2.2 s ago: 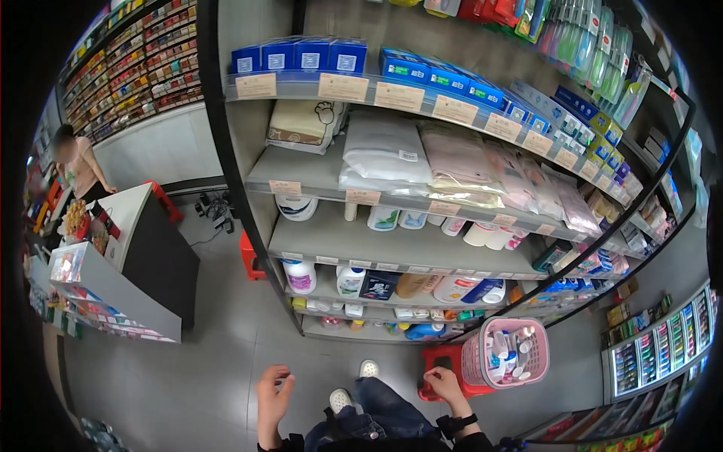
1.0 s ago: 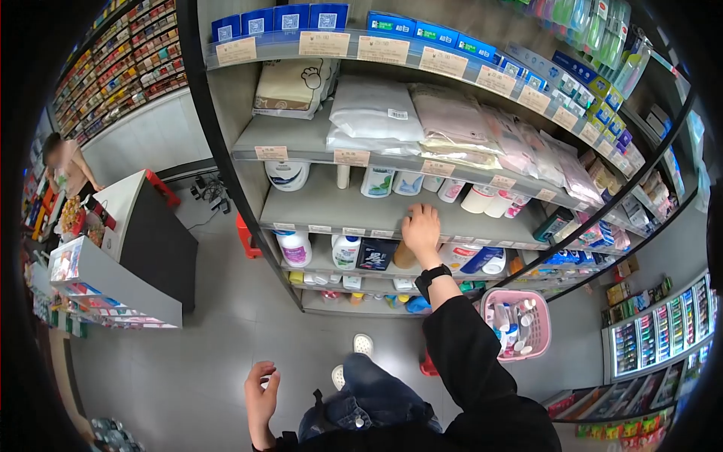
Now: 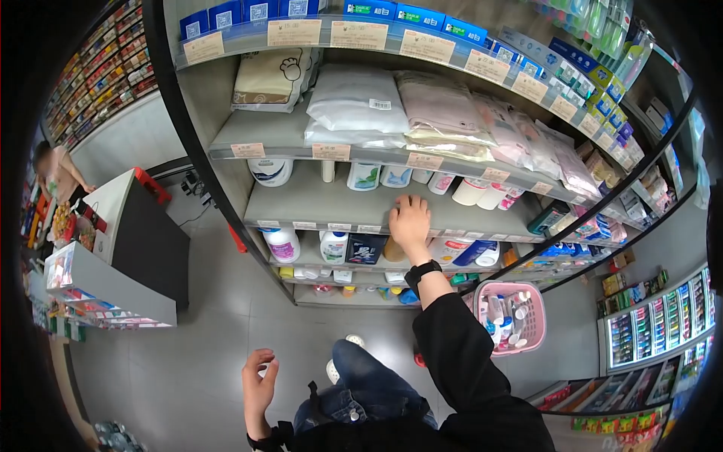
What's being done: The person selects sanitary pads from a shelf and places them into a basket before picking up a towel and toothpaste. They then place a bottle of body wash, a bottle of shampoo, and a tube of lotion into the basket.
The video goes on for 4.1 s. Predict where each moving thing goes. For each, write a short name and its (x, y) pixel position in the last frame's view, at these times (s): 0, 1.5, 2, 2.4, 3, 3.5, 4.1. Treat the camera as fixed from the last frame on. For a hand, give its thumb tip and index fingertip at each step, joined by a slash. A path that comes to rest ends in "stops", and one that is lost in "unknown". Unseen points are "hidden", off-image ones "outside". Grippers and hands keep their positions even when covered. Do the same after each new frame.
right hand: (396, 209)/(400, 201) (398, 209)/(402, 198) (398, 209)/(404, 197) (397, 208)/(400, 197) (397, 205)/(401, 196) (398, 206)/(401, 199) (372, 244)/(383, 226)

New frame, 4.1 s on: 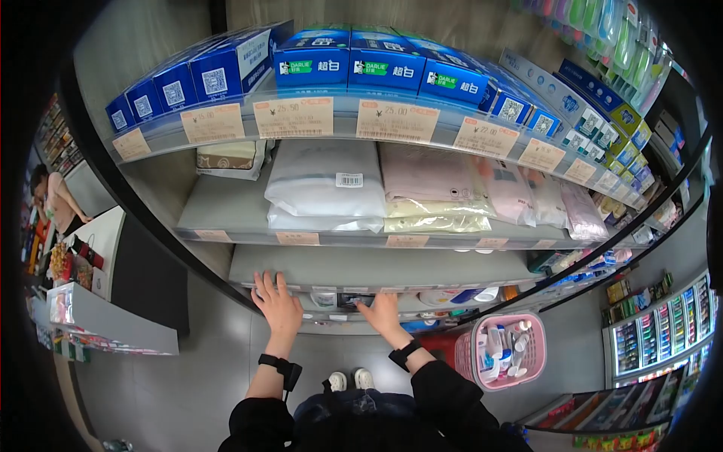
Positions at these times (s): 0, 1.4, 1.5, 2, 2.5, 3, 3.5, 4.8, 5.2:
dark navy body wash bottle: (357, 301) (420, 352) (442, 355) (510, 354) (493, 343) (489, 348) stops
white pump bottle with green label: (323, 299) (323, 299) (323, 299) (323, 299) (323, 299) (323, 299) (323, 299) (394, 355) (457, 359)
left hand: (291, 298)/(279, 273) (289, 299)/(280, 275) (289, 299)/(280, 275) (290, 298)/(282, 275) (290, 297)/(281, 274) (291, 295)/(280, 271) (326, 323)/(322, 299) (398, 372)/(406, 349) (396, 342)/(403, 318)
right hand: (361, 301)/(372, 281) (415, 365)/(431, 346) (439, 366)/(458, 351) (517, 358)/(527, 364) (496, 351)/(494, 351) (434, 368)/(435, 366) (436, 357)/(437, 353) (403, 370)/(415, 349) (472, 357)/(486, 355)

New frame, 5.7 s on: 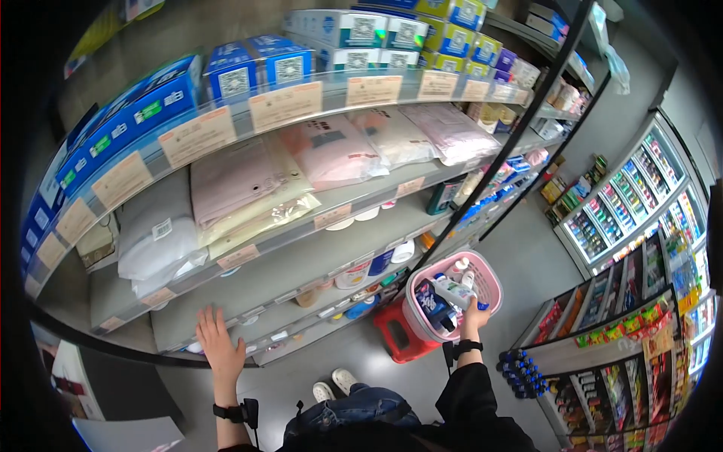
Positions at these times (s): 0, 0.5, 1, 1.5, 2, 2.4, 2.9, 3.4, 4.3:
white shampoo bottle with blue cap: (229, 271) (229, 271) (229, 271) (229, 271) (229, 271) (229, 271) (225, 271) (236, 294) (401, 292)
right hand: (473, 296)/(482, 301) (453, 306)/(450, 307) (348, 298)/(348, 291) (213, 276)/(214, 262) (212, 270)/(211, 257) (211, 265)/(212, 256) (209, 262)/(214, 242) (232, 312)/(227, 289) (431, 289)/(440, 287)

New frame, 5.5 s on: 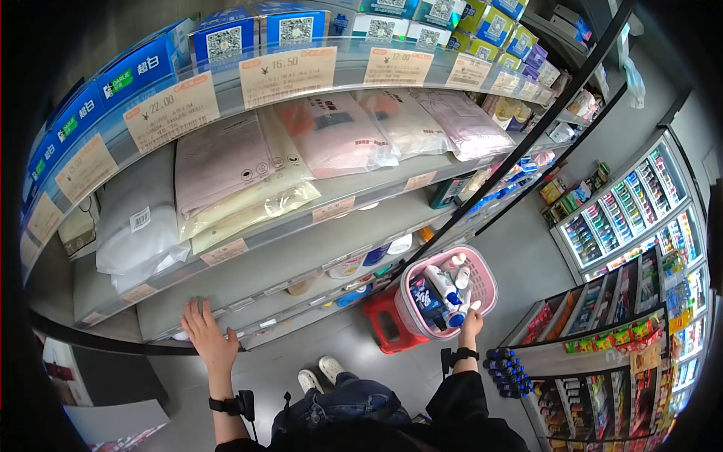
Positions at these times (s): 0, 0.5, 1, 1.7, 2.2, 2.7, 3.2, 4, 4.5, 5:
large white bottle with blue pump: (139, 295) (139, 295) (139, 295) (139, 295) (139, 295) hidden hidden hidden (139, 317) (148, 336)
right hand: (470, 309)/(470, 311) (454, 321)/(468, 317) (449, 328)/(462, 327) (399, 334)/(398, 334) (399, 336)/(399, 337) (405, 333)/(405, 335) (407, 339)/(406, 340) (402, 335)/(403, 329) (389, 338)/(390, 332) (362, 357)/(365, 341)

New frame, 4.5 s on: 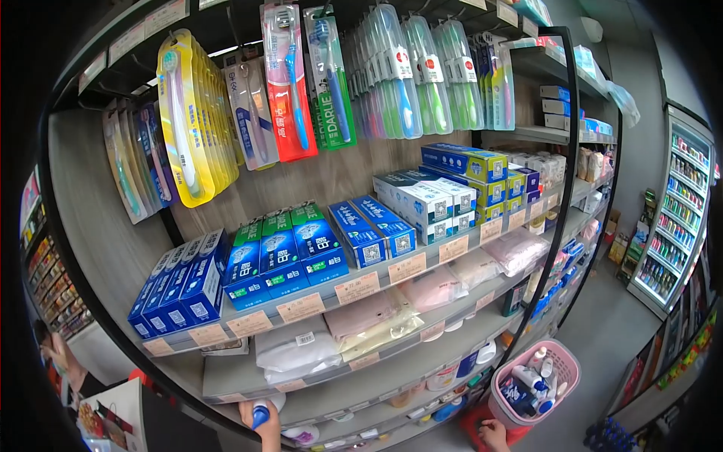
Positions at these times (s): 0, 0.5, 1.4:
large white bottle with blue pump: (267, 407) (284, 417) outside
left hand: (267, 403)/(255, 396) (278, 429)/(267, 419) outside/(434, 436)
right hand: (482, 428)/(483, 423) (459, 437)/(461, 426) outside/(430, 441)

